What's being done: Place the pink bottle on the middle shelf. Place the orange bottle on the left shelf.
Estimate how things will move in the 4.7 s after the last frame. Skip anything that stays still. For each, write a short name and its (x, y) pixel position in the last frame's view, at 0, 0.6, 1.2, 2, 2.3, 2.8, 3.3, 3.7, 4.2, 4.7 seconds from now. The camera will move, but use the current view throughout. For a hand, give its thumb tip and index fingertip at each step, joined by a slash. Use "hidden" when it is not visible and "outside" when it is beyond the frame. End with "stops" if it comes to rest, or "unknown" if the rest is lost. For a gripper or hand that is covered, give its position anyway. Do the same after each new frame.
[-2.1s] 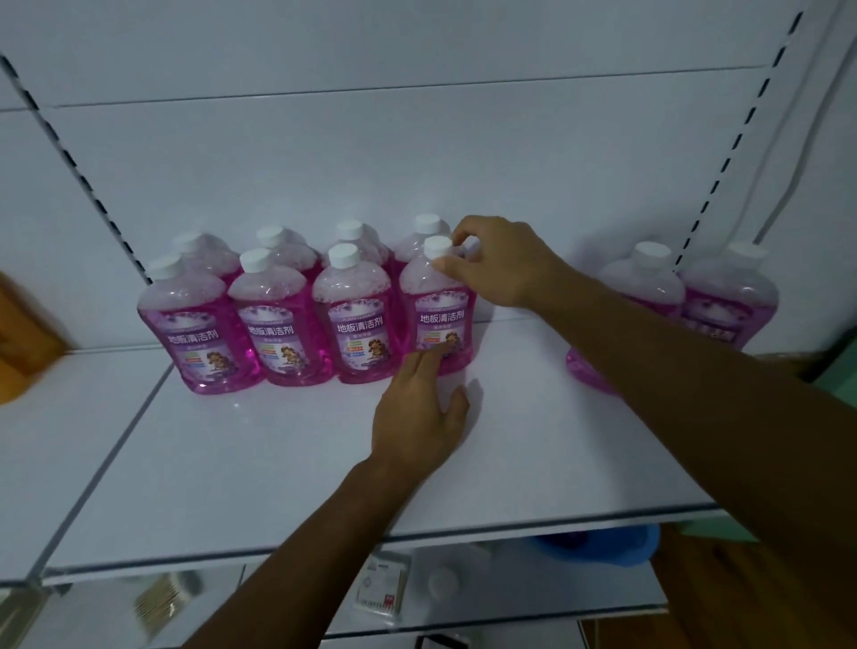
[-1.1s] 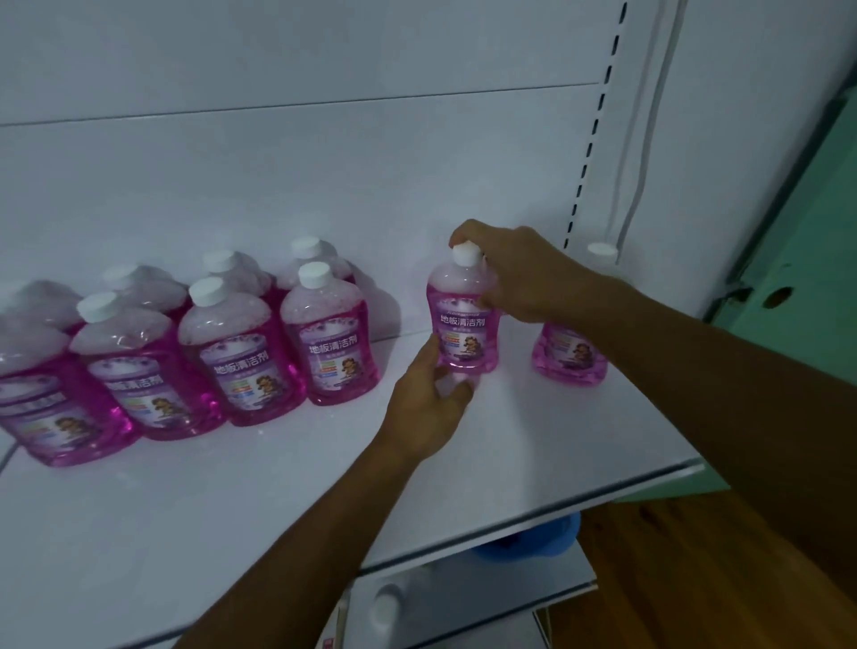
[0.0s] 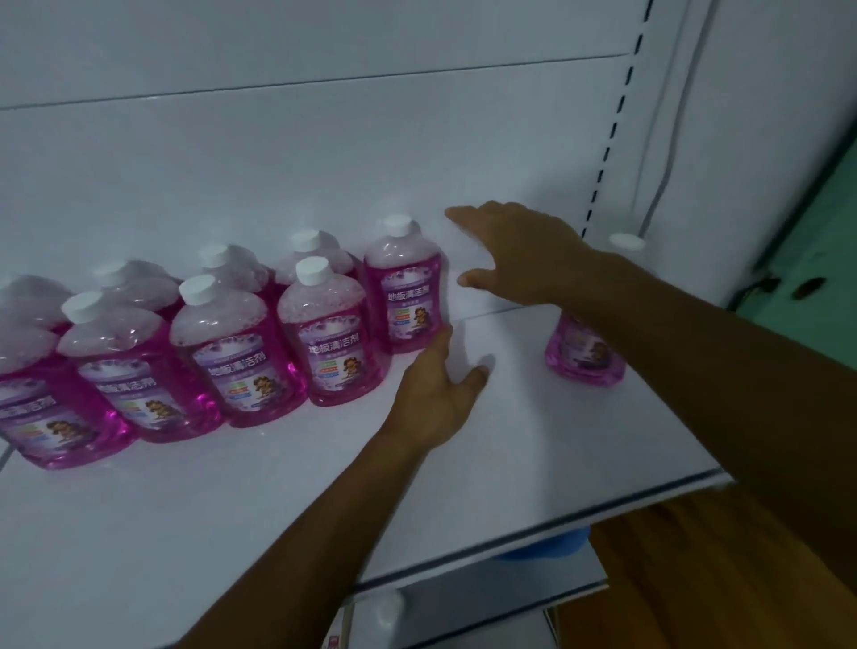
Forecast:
pink floor cleaner bottle: (592, 335) (648, 324) (444, 314) (410, 319) (411, 319) (411, 319) hidden hidden hidden hidden
left hand: (490, 357)/(454, 316) (593, 361)/(579, 321) (428, 350)/(435, 332) (392, 365)/(390, 384) (396, 391)/(397, 400) (130, 584)/(131, 507) outside unknown
right hand: (458, 274)/(449, 200) (607, 304)/(635, 253) (439, 293)/(435, 247) (402, 310)/(410, 259) (399, 307)/(427, 223) (44, 454)/(103, 316) unknown

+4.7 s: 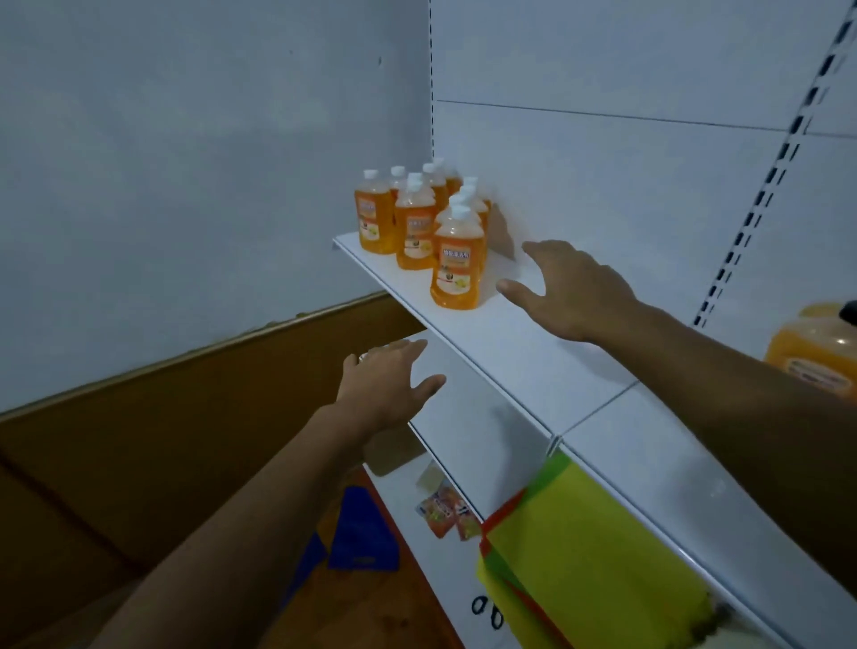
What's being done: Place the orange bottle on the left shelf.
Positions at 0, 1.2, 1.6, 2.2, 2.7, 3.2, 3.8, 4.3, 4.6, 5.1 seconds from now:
orange bottle with white cap: (459, 262) (554, 271) (633, 269) (631, 278) (643, 250) stops
orange bottle with white cap: (453, 217) (453, 217) (453, 217) (453, 217) (453, 217) (445, 231) (539, 247) (594, 272) (595, 276) (577, 261)
left hand: (445, 371)/(425, 332) (544, 289)/(547, 266) (619, 288)/(625, 273) (614, 293)/(620, 281) (536, 288)/(538, 286) (451, 270)/(441, 257) (542, 286)/(546, 269) (589, 309)/(599, 296) (588, 310)/(596, 301) (512, 275)/(509, 265)
right hand: (499, 279)/(524, 234) (564, 258)/(586, 234) (644, 251)/(661, 232) (640, 260)/(668, 234) (538, 224)/(567, 187) (457, 236)/(467, 205) (556, 244)/(578, 217) (610, 271)/(635, 248) (609, 273)/(635, 250) (532, 219)/(572, 176)

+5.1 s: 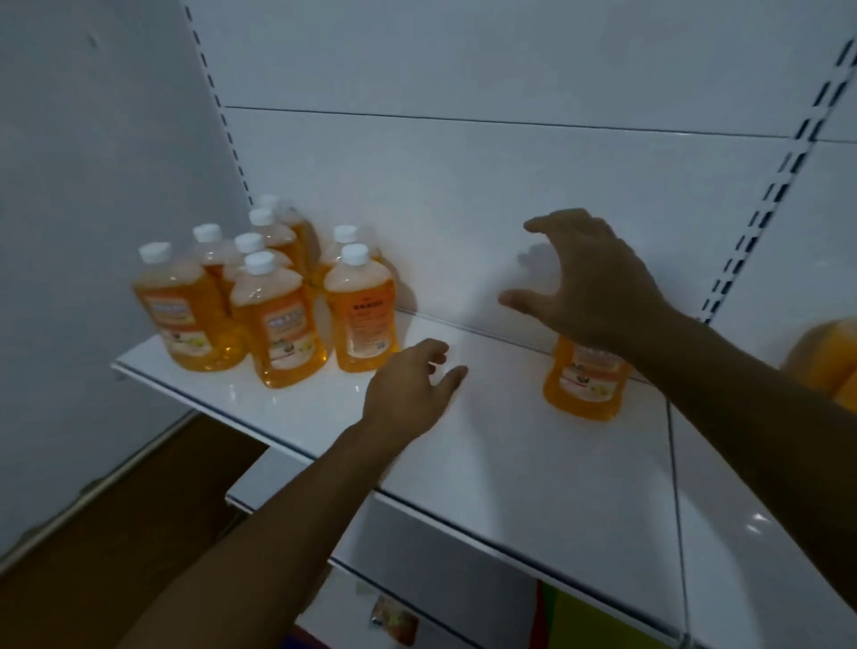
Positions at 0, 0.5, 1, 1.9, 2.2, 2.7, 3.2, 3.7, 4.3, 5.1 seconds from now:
orange bottle with white cap: (362, 312) (335, 304) (369, 311) (496, 282) (506, 288) (503, 260) stops
orange bottle with white cap: (337, 257) (337, 257) (337, 257) (337, 257) (337, 257) (337, 257) (336, 279) (427, 295) (503, 322) (482, 317)
left hand: (467, 366)/(448, 345) (359, 354)/(349, 325) (386, 363)/(393, 350) (501, 317)/(503, 297) (509, 324)/(513, 306) (439, 327)/(440, 324) (366, 348)/(367, 334) (434, 341)/(434, 310) (498, 358)/(504, 337) (422, 366)/(419, 355)
right hand: (499, 294)/(528, 219) (351, 297)/(367, 251) (367, 292)/(430, 250) (526, 277)/(520, 229) (540, 282)/(533, 239) (444, 280)/(453, 226) (344, 279)/(350, 230) (425, 275)/(442, 229) (505, 306)/(528, 254) (378, 295)/(393, 230)

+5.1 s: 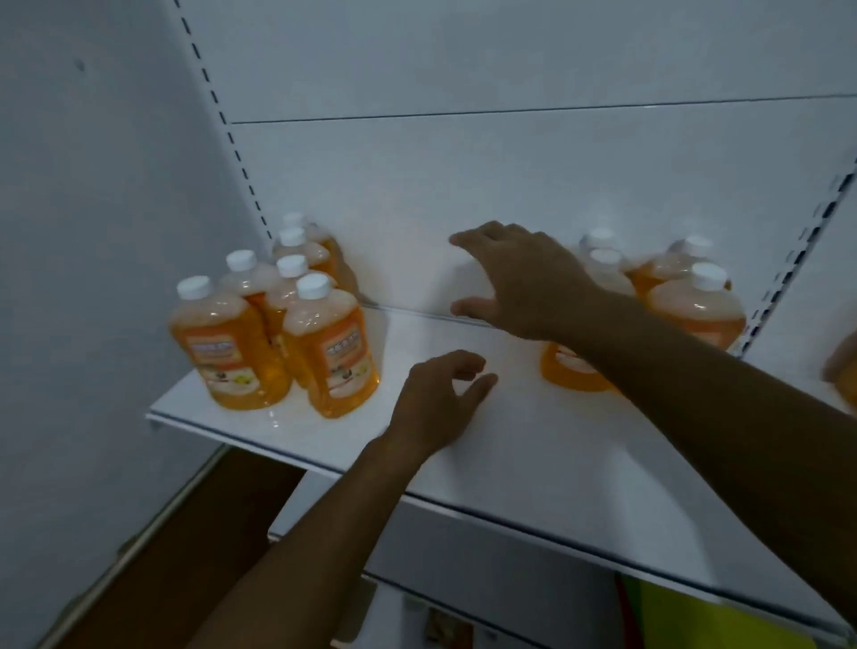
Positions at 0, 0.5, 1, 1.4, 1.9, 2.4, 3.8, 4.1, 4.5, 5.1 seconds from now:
orange bottle with white cap: (331, 348) (333, 348) (450, 299) (496, 277) (497, 280) (486, 246) stops
orange bottle with white cap: (285, 294) (285, 294) (285, 294) (285, 294) (285, 294) (285, 294) (499, 307) (499, 302) (497, 305) (475, 300)
left hand: (494, 375)/(484, 364) (344, 385)/(303, 359) (446, 329)/(433, 297) (494, 304)/(489, 279) (508, 299)/(497, 288) (389, 355)/(385, 345) (502, 360)/(494, 312) (500, 356)/(491, 316) (499, 359)/(491, 325) (359, 361)/(356, 364)
right hand: (448, 306)/(452, 235) (312, 331)/(304, 265) (442, 269)/(448, 223) (496, 249)/(504, 207) (505, 261)/(514, 218) (329, 299)/(326, 228) (514, 285)/(504, 244) (506, 287)/(501, 248) (507, 289)/(500, 249) (299, 300)/(303, 248)

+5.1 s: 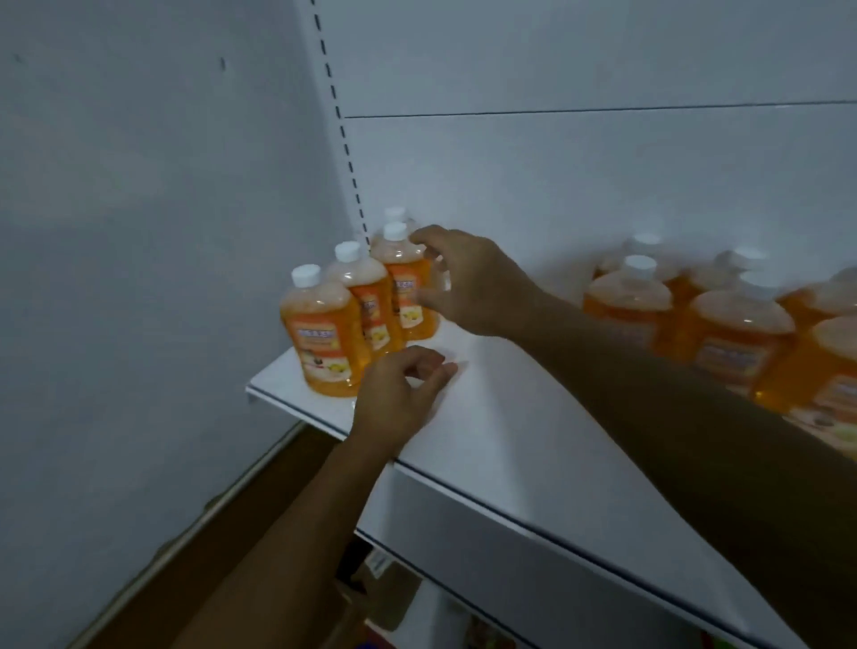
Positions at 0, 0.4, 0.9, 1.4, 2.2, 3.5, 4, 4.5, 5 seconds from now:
orange bottle with white cap: (325, 333) (325, 335) (420, 319) (539, 284) (549, 288) (528, 242) stops
orange bottle with white cap: (366, 297) (366, 297) (366, 297) (366, 297) (366, 297) (491, 299) (540, 311) (525, 314) (525, 315)
orange bottle with white cap: (407, 284) (407, 284) (407, 284) (407, 284) (407, 284) (407, 284) (407, 284) (407, 284) (382, 281)
left hand: (453, 364)/(447, 366) (337, 359)/(296, 341) (431, 354)/(406, 328) (544, 312)/(523, 287) (523, 330)/(505, 320) (498, 332)/(485, 311) (535, 336)/(520, 310) (494, 339)/(486, 325) (390, 315)/(376, 300)
right hand: (405, 297)/(411, 244) (318, 316)/(325, 273) (422, 295)/(401, 235) (557, 256)/(533, 203) (576, 250)/(547, 210) (491, 285)/(494, 220) (542, 296)/(547, 230) (512, 293)/(517, 224) (396, 276)/(395, 213)

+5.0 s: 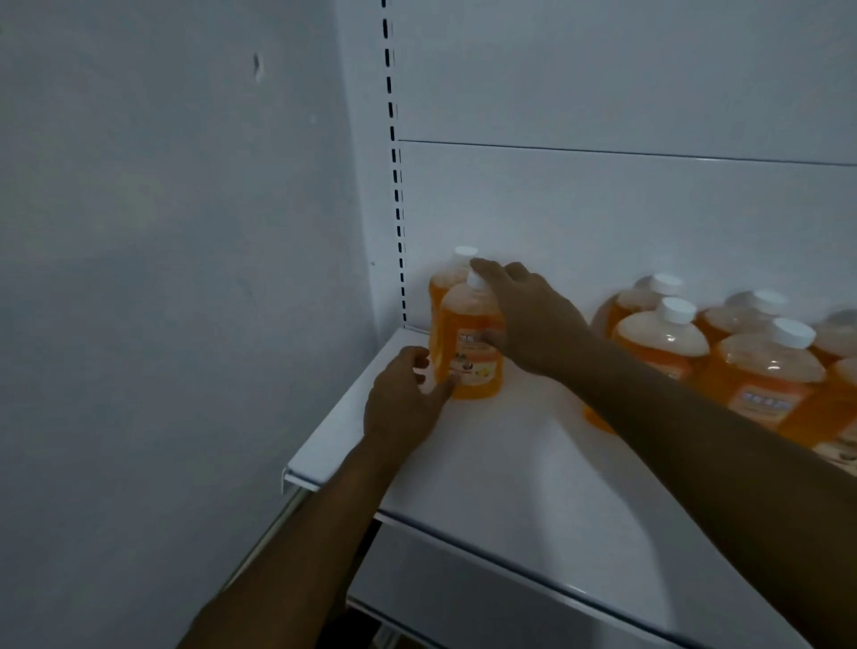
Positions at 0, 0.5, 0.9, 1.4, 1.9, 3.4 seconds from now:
orange bottle with white cap: (471, 340) (520, 345) (565, 322) (565, 327) (562, 338) (562, 338)
orange bottle with white cap: (451, 282) (451, 282) (451, 282) (451, 282) (451, 282) (564, 349)
left hand: (459, 373)/(432, 353) (509, 376)/(497, 352) (552, 351)/(541, 328) (544, 349)/(542, 337) (463, 342)/(444, 342) (536, 379)/(530, 352)
right hand: (475, 331)/(475, 256) (525, 329)/(526, 266) (582, 296)/(578, 241) (582, 294)/(579, 248) (497, 289)/(504, 232) (562, 326)/(568, 264)

